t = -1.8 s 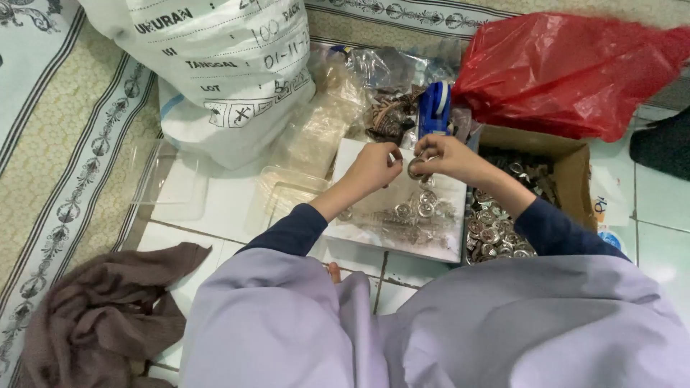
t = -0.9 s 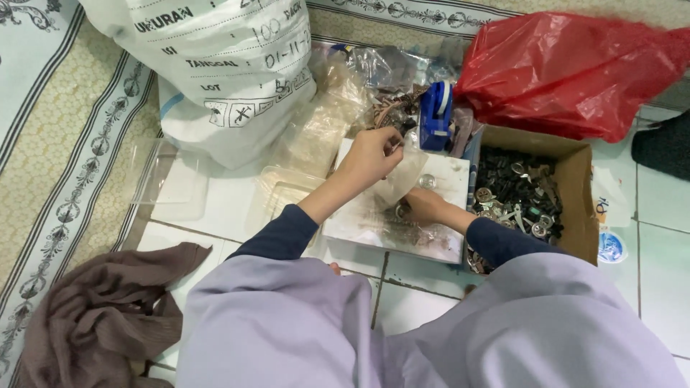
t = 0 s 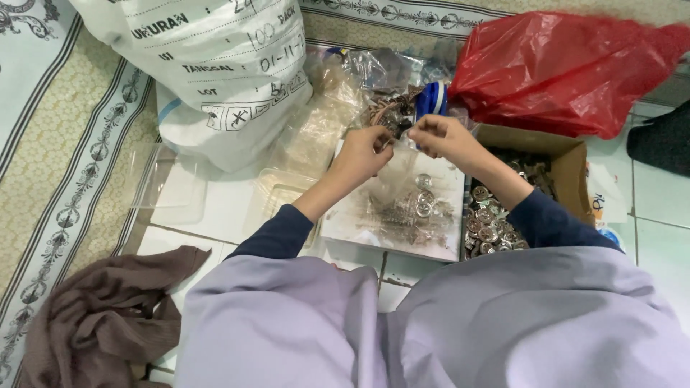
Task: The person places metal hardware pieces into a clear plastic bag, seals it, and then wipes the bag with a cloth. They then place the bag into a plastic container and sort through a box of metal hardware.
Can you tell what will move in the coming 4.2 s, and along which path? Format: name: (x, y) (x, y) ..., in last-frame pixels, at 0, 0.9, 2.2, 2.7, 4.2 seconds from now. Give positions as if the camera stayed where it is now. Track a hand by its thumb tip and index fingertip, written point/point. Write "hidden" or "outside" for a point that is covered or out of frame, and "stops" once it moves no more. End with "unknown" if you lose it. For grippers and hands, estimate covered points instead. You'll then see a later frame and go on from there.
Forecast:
clear plastic bag: (394, 175) (416, 193) (393, 179) (383, 180) (424, 179)
round metal watch case: (425, 198) (425, 198) (425, 198) (425, 200) (457, 154)
left hand: (389, 147)/(391, 139) (427, 168)/(429, 165) (393, 154)/(396, 150) (383, 144)/(386, 139) (417, 161)/(419, 157)
right hand: (409, 135)/(412, 139) (424, 176)/(424, 172) (432, 168)/(431, 157) (425, 215)/(424, 190) (448, 161)/(450, 153)

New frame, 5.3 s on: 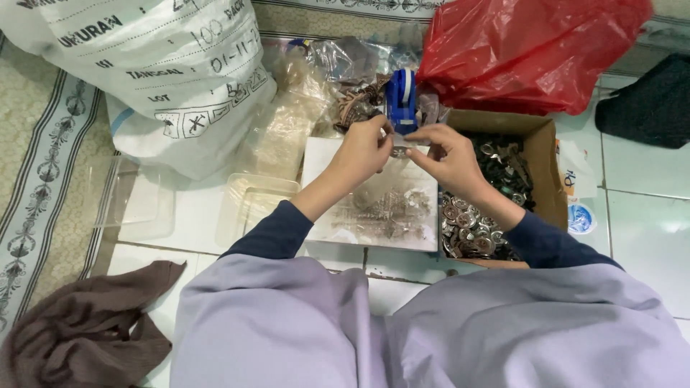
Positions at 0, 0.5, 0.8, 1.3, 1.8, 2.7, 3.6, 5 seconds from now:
clear plastic bag: (392, 164) (404, 136) (402, 118) (419, 97) (404, 87) (394, 121) (378, 158) (380, 163)
left hand: (388, 136)/(393, 134) (388, 120)/(384, 119) (372, 90)/(364, 83) (393, 153)/(392, 147) (381, 145)/(383, 137) (372, 188)/(374, 176) (362, 130)/(366, 123) (371, 134)/(371, 129)
right hand: (408, 149)/(406, 134) (383, 180)/(395, 139) (406, 139)/(397, 140) (424, 123)/(415, 127) (399, 155)/(397, 148) (399, 156)/(393, 153) (401, 136)/(401, 126) (418, 132)/(404, 127)

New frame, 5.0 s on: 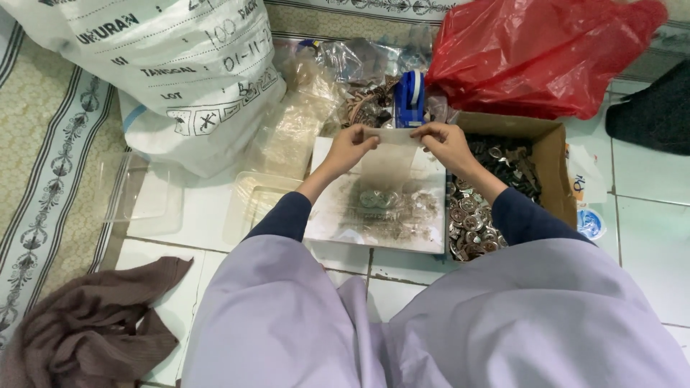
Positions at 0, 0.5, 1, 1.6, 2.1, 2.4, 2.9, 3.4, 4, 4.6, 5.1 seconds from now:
clear plastic bag: (386, 169) (386, 171) (385, 174) (384, 175) (383, 178) (383, 177) (382, 180) stops
left hand: (377, 139)/(377, 135) (374, 140)/(377, 132) (364, 143)/(377, 142) (368, 146)/(372, 134) (365, 157)/(372, 154) (366, 158)/(370, 149) (366, 158)/(372, 155) (373, 165)/(374, 159) (364, 162)/(370, 157) (367, 169)/(370, 155) (366, 170)/(369, 164)
right hand: (425, 138)/(411, 133) (412, 145)/(413, 133) (418, 142)/(409, 140) (410, 151)/(408, 144) (411, 158)/(406, 154) (408, 161)/(406, 144) (409, 159)/(401, 157) (405, 163)/(399, 160) (404, 165)/(399, 160) (400, 170)/(396, 154) (398, 165)/(397, 157)

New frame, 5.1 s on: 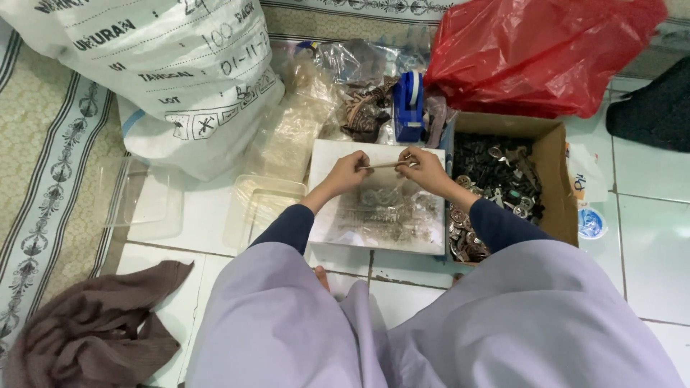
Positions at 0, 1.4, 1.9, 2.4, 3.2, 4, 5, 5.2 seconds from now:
clear plastic bag: (381, 186) (375, 192) (370, 214) (372, 202) (373, 201) (386, 193) stops
left hand: (367, 172)/(370, 167) (377, 172)/(372, 171) (361, 223)/(360, 207) (354, 213)/(341, 186) (362, 221)/(353, 195) (372, 228)/(369, 203) (358, 214)/(351, 199) (358, 211)/(348, 191)
right hand: (399, 168)/(398, 159) (386, 181)/(385, 179) (376, 196)/(380, 198) (355, 219)/(348, 195) (375, 202)/(370, 175) (355, 220)/(350, 193) (422, 192)/(435, 175) (424, 176)/(430, 175)

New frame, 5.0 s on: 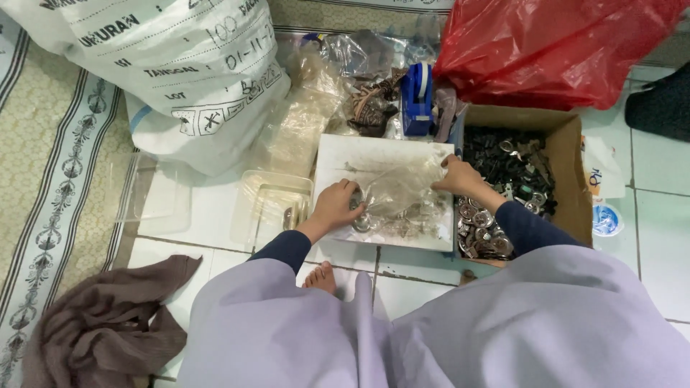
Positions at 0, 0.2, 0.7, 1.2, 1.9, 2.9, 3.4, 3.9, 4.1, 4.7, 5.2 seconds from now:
clear plastic bag: (397, 189) (397, 183) (396, 170) (395, 170) (394, 173) (392, 178) (392, 179) (391, 181) stops
left hand: (365, 205)/(358, 191) (365, 202)/(355, 182) (377, 203)/(370, 200) (382, 133)/(383, 126) (369, 128)/(380, 129) (375, 142)/(381, 136) (376, 147)/(379, 139) (374, 149)/(378, 145) (374, 148)/(378, 147) (374, 157)/(377, 149) (377, 163)/(378, 155)
right hand: (430, 184)/(443, 166) (432, 167)/(438, 166) (413, 128)/(416, 120) (411, 130)/(413, 122) (429, 135)/(421, 136) (425, 141)/(417, 140) (422, 149)/(414, 143) (423, 150)/(415, 147) (421, 151)/(415, 149) (419, 159)/(417, 154) (416, 164)/(411, 159)

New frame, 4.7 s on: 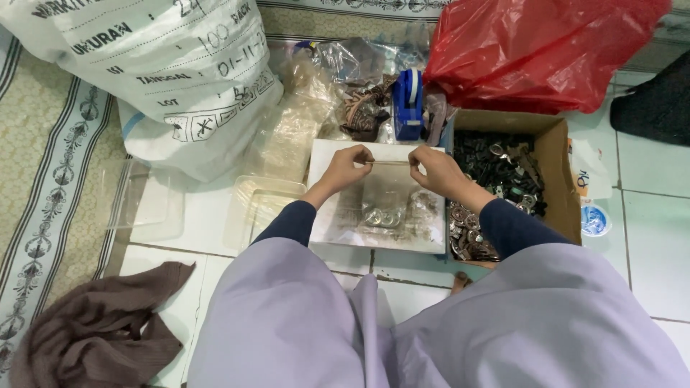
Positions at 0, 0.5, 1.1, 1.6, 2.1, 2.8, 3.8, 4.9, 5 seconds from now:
clear plastic bag: (386, 194) (385, 195) (385, 195) (385, 195) (386, 194) (384, 195) (387, 190) (386, 164) (386, 163)
left hand: (369, 166)/(372, 159) (372, 173)/(373, 164) (371, 172)/(374, 168) (371, 175)/(374, 162) (373, 181)/(373, 175) (372, 181)/(373, 175) (380, 188)/(377, 181) (384, 153)/(383, 149) (382, 151)/(382, 148)
right hand: (413, 168)/(410, 163) (410, 173)/(405, 168) (408, 179)/(406, 173) (408, 176)/(405, 169) (404, 182)/(402, 173) (404, 186)/(400, 180) (398, 185)/(398, 175) (395, 150)/(391, 148) (394, 149)/(391, 146)

